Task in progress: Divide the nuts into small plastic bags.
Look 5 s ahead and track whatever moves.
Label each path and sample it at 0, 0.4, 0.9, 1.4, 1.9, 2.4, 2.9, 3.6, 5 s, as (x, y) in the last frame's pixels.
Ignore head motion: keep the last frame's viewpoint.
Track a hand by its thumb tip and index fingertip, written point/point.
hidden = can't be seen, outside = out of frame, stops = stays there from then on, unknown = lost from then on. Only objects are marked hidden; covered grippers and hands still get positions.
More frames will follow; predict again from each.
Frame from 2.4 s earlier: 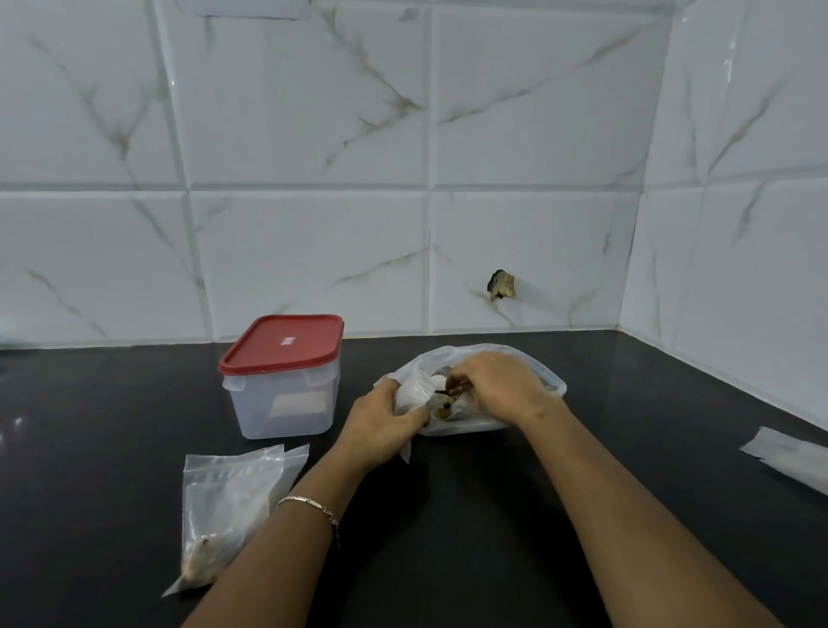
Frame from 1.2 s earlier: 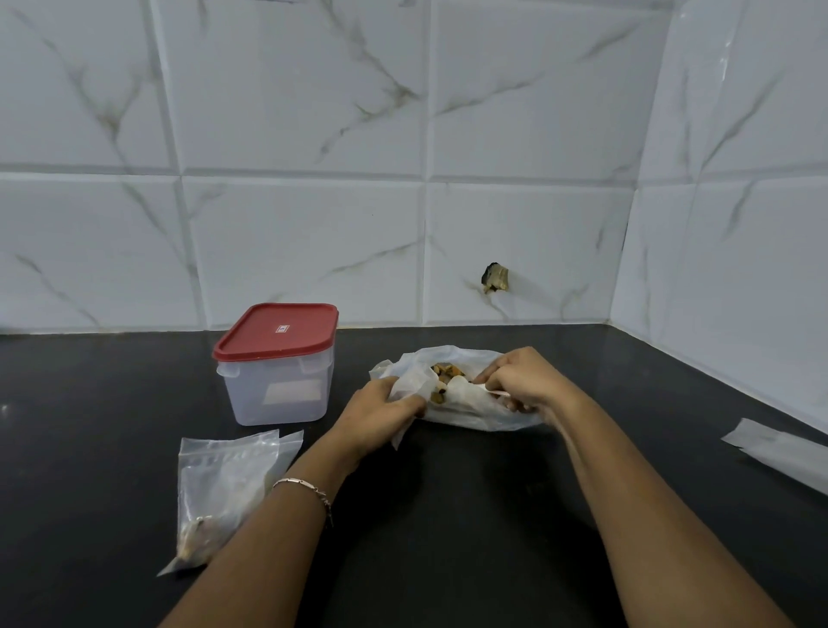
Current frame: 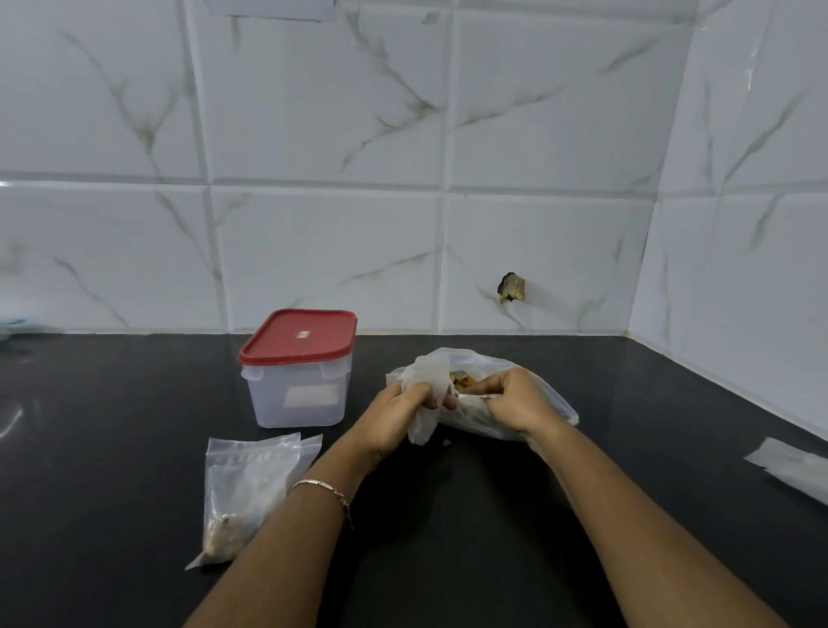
white plastic measuring spoon: (474, 395) (467, 386) (473, 379) (467, 365) (424, 359) (459, 330) (463, 368) (443, 380) (474, 402)
small clear zip bag: (426, 392) (421, 393) (420, 384) (419, 392) (411, 380) (411, 381) (411, 386) (397, 377) (404, 397)
left hand: (433, 402)/(459, 410) (428, 392)/(441, 399) (439, 394)/(428, 382) (443, 397)/(420, 381) (441, 390)/(409, 376) (439, 384)/(408, 373) (427, 390)/(406, 377) (408, 392)/(390, 378) (411, 407)/(393, 382)
right hand: (479, 402)/(460, 395) (467, 390)/(460, 384) (486, 384)/(477, 375) (479, 373)/(471, 364) (457, 370)/(433, 358) (475, 336)/(463, 326) (482, 375)/(456, 373) (466, 384)/(454, 383) (499, 400)/(475, 402)

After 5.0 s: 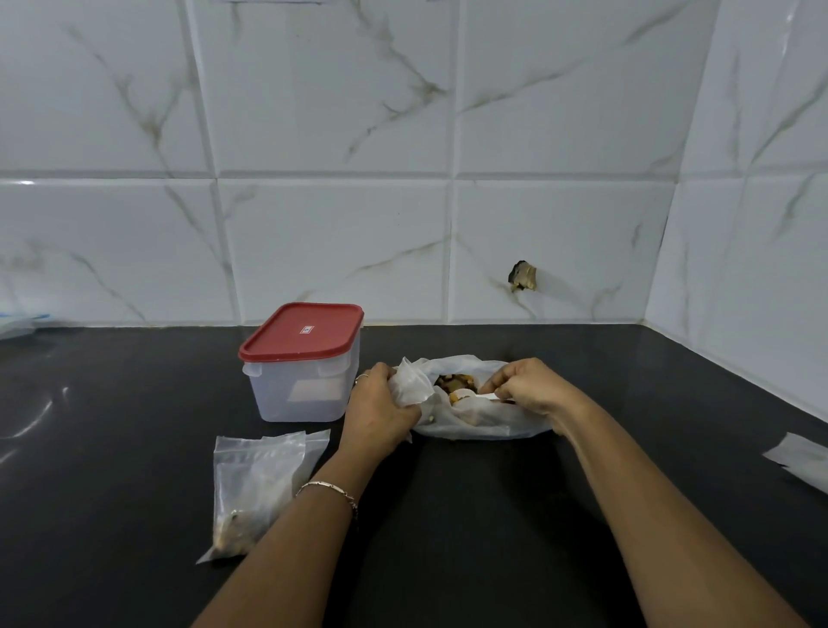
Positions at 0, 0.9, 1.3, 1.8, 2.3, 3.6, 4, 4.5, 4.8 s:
white plastic measuring spoon: (481, 396) (466, 392) (475, 377) (477, 350) (450, 353) (550, 394) (558, 417) (576, 449) (576, 449)
small clear zip bag: (410, 391) (414, 384) (414, 383) (431, 379) (426, 373) (425, 398) (445, 423) (439, 430) (440, 438)
left hand: (417, 402)/(399, 376) (432, 399)/(411, 369) (430, 392)/(399, 360) (453, 389)/(417, 360) (450, 375)/(419, 362) (450, 394)/(408, 378) (479, 420)/(423, 384) (483, 479)/(418, 396) (452, 480)/(423, 413)
right hand: (506, 394)/(482, 396) (472, 392)/(466, 386) (487, 388)/(481, 377) (488, 358)/(481, 346) (456, 355)/(441, 349) (557, 393)/(548, 379) (567, 419)/(566, 405) (457, 395)/(459, 398) (450, 398)/(467, 400)

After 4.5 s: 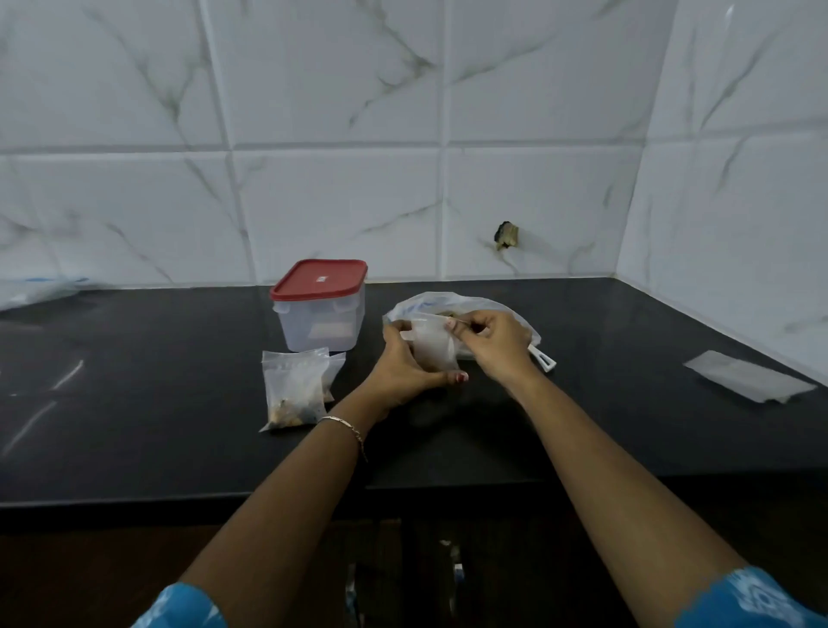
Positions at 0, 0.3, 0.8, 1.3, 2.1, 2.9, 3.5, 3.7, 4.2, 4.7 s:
small clear zip bag: (431, 343) (433, 350) (435, 352) (429, 352) (433, 349) (332, 366) (317, 376) (323, 380) (315, 381) (315, 381)
small clear zip bag: (749, 377) (749, 377) (749, 377) (749, 377) (749, 377) (749, 377) (749, 377) (749, 377) (749, 377) (716, 369)
left hand: (463, 377)/(414, 324) (441, 380)/(418, 337) (411, 323)/(414, 325) (422, 328)/(421, 324) (423, 323)/(420, 323) (308, 334)/(312, 338) (311, 381)/(283, 351) (314, 370)/(274, 326) (544, 372)/(537, 345) (625, 381)/(613, 355)
right hand: (444, 319)/(447, 324) (439, 321)/(452, 323) (447, 322)/(460, 328) (435, 325)/(436, 325) (435, 319)/(455, 324) (350, 342)/(361, 336) (314, 398)/(329, 374) (338, 376)/(349, 361) (631, 371)/(634, 358) (738, 382)/(750, 374)

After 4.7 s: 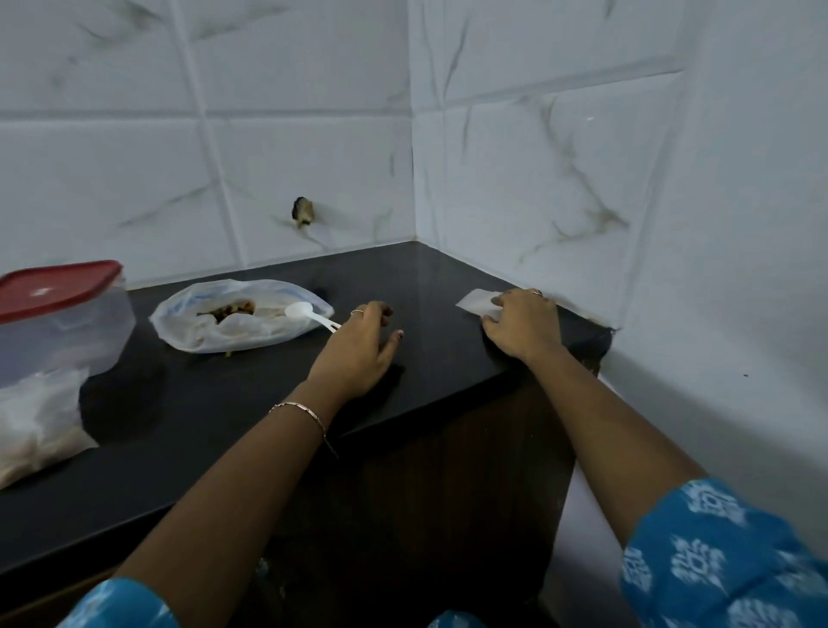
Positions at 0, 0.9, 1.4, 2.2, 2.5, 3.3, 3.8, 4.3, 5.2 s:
white plastic measuring spoon: (314, 317) (314, 317) (314, 317) (314, 317) (314, 317) (314, 317) (313, 318) (311, 319) (228, 305)
small clear zip bag: (481, 303) (349, 289) (178, 340) (146, 363) (135, 347) (162, 364) (159, 369) (150, 323) (172, 320)
left hand: (399, 330)/(389, 309) (317, 298)/(329, 303) (175, 338)/(175, 347) (150, 354)/(152, 362) (152, 358)/(149, 365) (198, 385)/(174, 353) (197, 377)/(168, 347) (188, 317)/(168, 316) (199, 336)/(184, 322)
right hand: (486, 310)/(496, 301) (391, 275)/(386, 283) (241, 313)/(257, 284) (192, 352)/(194, 352) (197, 345)/(206, 339) (219, 361)/(198, 353) (218, 341)/(209, 340) (325, 327)/(338, 332) (250, 301)/(237, 303)

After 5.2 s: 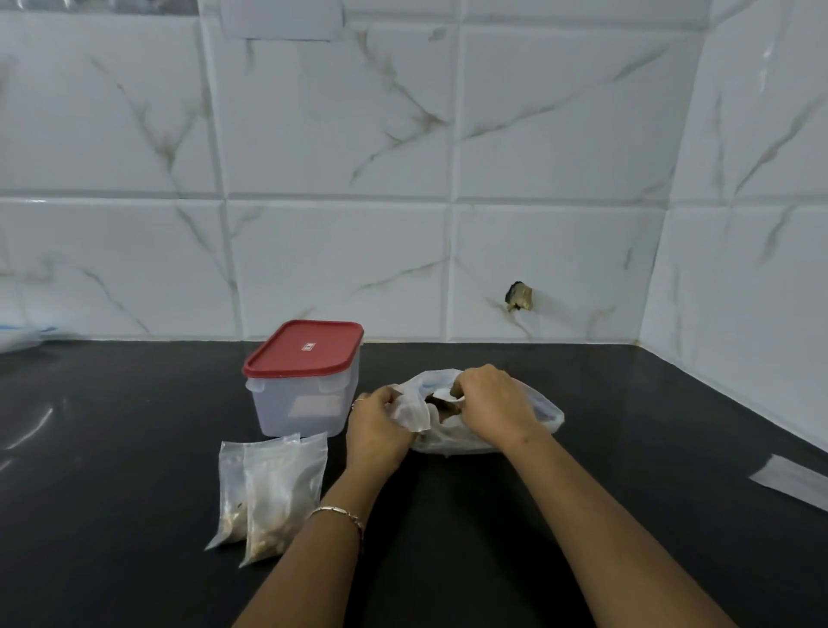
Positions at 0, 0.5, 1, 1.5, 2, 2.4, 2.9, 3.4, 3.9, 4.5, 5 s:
white plastic measuring spoon: (452, 396) (458, 393) (445, 403) (464, 402) (480, 405) (467, 409) (471, 423) (470, 430) (467, 425) (473, 406) (450, 408)
left hand: (418, 423)/(407, 403) (417, 425)/(400, 398) (413, 429)/(399, 395) (430, 407)/(407, 398) (443, 424)/(404, 404) (437, 436)/(401, 400) (442, 433)/(401, 400) (447, 422)/(402, 393) (443, 424)/(412, 387) (438, 420)/(400, 389) (445, 416)/(403, 388)
right hand: (473, 397)/(457, 394) (471, 392)/(452, 397) (465, 406)/(443, 409) (484, 402)/(464, 399) (497, 392)/(478, 387) (486, 405)/(459, 390) (497, 422)/(469, 417) (485, 422)/(465, 425) (480, 421)/(459, 414) (487, 395)/(468, 391) (464, 397)/(442, 393)

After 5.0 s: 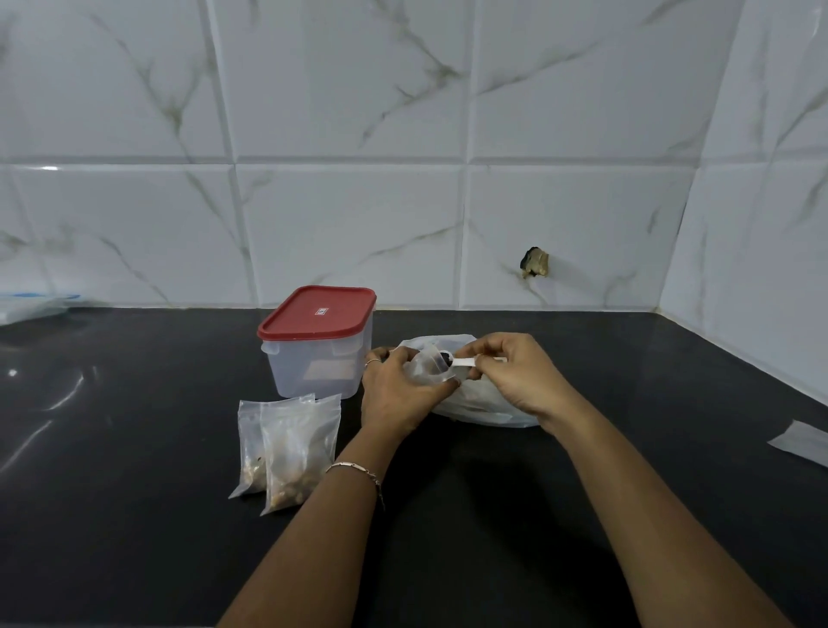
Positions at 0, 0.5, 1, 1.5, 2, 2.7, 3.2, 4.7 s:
white plastic measuring spoon: (464, 361) (433, 361) (442, 356) (466, 320) (485, 363) (474, 383) (477, 383) (480, 373)
small clear zip bag: (427, 366) (416, 364) (418, 359) (406, 347) (420, 357) (421, 373) (420, 370) (415, 364)
left hand: (458, 380)/(416, 352) (460, 367)/(415, 349) (461, 366)/(422, 352) (447, 353)/(421, 343) (459, 362)/(431, 358) (446, 392)/(411, 364) (447, 386)/(417, 352) (437, 363)/(415, 341)
right hand: (477, 360)/(456, 356) (452, 375)/(434, 355) (464, 367)/(449, 352) (479, 328)/(472, 317) (502, 363)/(481, 359) (494, 384)/(474, 381) (488, 388)/(469, 382) (486, 378)/(481, 374)

